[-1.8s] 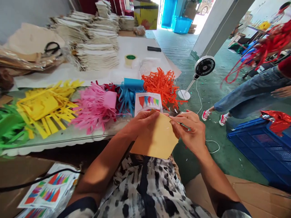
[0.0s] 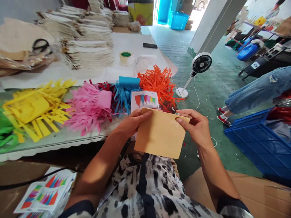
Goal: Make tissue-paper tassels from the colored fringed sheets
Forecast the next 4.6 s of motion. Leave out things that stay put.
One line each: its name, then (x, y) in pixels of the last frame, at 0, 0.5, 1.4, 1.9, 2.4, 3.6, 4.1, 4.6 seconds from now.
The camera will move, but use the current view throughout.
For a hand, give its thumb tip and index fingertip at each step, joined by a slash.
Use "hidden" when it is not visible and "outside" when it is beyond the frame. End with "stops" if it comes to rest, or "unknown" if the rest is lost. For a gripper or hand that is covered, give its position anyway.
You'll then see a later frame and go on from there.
tan glossy paper sheet: (161, 134) (168, 126) (179, 133) (175, 135) (168, 145) (99, 107) (95, 106) (95, 106)
white packet with colorful tassel print: (145, 105) (145, 105) (145, 105) (145, 105) (145, 105) (143, 115) (144, 115) (160, 139)
left hand: (154, 113)/(159, 112) (165, 112)/(167, 111) (178, 121)/(180, 117) (176, 128)/(177, 127) (176, 124)/(175, 131) (97, 79)/(94, 77) (143, 106)/(129, 87) (137, 109)/(129, 92)
right hand: (176, 119)/(177, 113) (187, 108)/(184, 105) (203, 107)/(191, 107) (190, 119)/(186, 114) (184, 127)/(179, 124) (158, 107)/(158, 110) (160, 111)/(161, 114) (174, 134)/(174, 136)

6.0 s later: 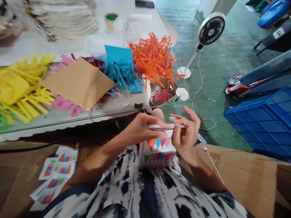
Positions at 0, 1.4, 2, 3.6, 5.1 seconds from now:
tan glossy paper sheet: (78, 83) (78, 83) (78, 83) (89, 88) (168, 89)
left hand: (168, 136)/(170, 127) (168, 130)/(172, 125) (166, 132)/(166, 120) (63, 87)/(35, 76) (154, 61)/(142, 59)
right hand: (177, 125)/(175, 121) (168, 126)/(170, 125) (171, 130)/(168, 127) unknown

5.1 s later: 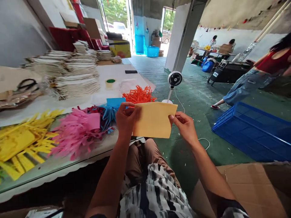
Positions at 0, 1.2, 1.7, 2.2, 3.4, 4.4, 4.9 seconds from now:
tan glossy paper sheet: (153, 120) (162, 128) (160, 127) (159, 133) (158, 142) (154, 141) (154, 141)
left hand: (142, 107)/(135, 106) (154, 122)/(153, 116) (151, 120)/(151, 120) (150, 121)/(150, 122) (152, 128)/(152, 130) (150, 125)/(151, 132) (152, 126)/(153, 128)
right hand: (170, 116)/(171, 117) (178, 123)/(178, 118) (177, 120)/(177, 120) (177, 121)/(176, 122) (163, 132)/(165, 136) (160, 132)/(162, 136) (160, 133)/(162, 136)

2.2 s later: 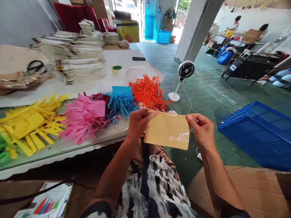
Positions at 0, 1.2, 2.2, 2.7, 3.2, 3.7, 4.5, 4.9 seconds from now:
tan glossy paper sheet: (167, 130) (167, 140) (164, 139) (164, 140) (167, 138) (167, 137) stops
left hand: (157, 114)/(157, 115) (159, 122)/(159, 124) (156, 118)/(157, 126) (159, 120)/(159, 122) (161, 115)/(160, 123) (166, 124)/(165, 123) (165, 122)/(165, 125) (158, 117)/(158, 122)
right hand: (187, 117)/(185, 118) (171, 127)/(171, 132) (167, 127)/(168, 131) (167, 128)/(168, 131) (173, 126)/(174, 132) (168, 126)/(167, 126) (169, 124)/(169, 125) (169, 126)/(169, 123)

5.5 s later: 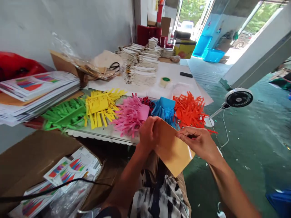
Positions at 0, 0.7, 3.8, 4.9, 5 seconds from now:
tan glossy paper sheet: (173, 147) (156, 135) (141, 92) stops
left hand: (159, 121)/(161, 121) (146, 114)/(143, 121) unknown
right hand: (177, 135)/(180, 141) (163, 122)/(163, 125) unknown

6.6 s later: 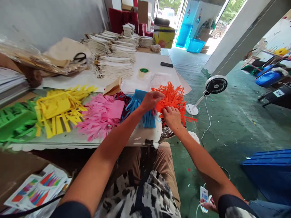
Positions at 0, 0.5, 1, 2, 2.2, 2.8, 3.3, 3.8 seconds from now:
stack of orange fringed sheets: (171, 101) (168, 99) (168, 99) (174, 95) (170, 95) (172, 97) (177, 99) (177, 99)
single orange fringed sheet: hidden hidden hidden (185, 91) (195, 90) (234, 95) (208, 103) (185, 157)
left hand: (163, 97)/(165, 97) (156, 103)/(160, 101) (162, 106)/(163, 103) (161, 92)/(164, 90) (159, 91)/(162, 88) (159, 86)/(164, 85) (204, 104)/(200, 96) (193, 168)/(188, 156)
right hand: (164, 112)/(162, 111) (172, 106)/(170, 107) (175, 99)/(174, 101) (193, 92)/(192, 92) (209, 86)/(208, 87) (259, 86)/(261, 87) (220, 96)/(217, 97) (203, 150)/(183, 130)

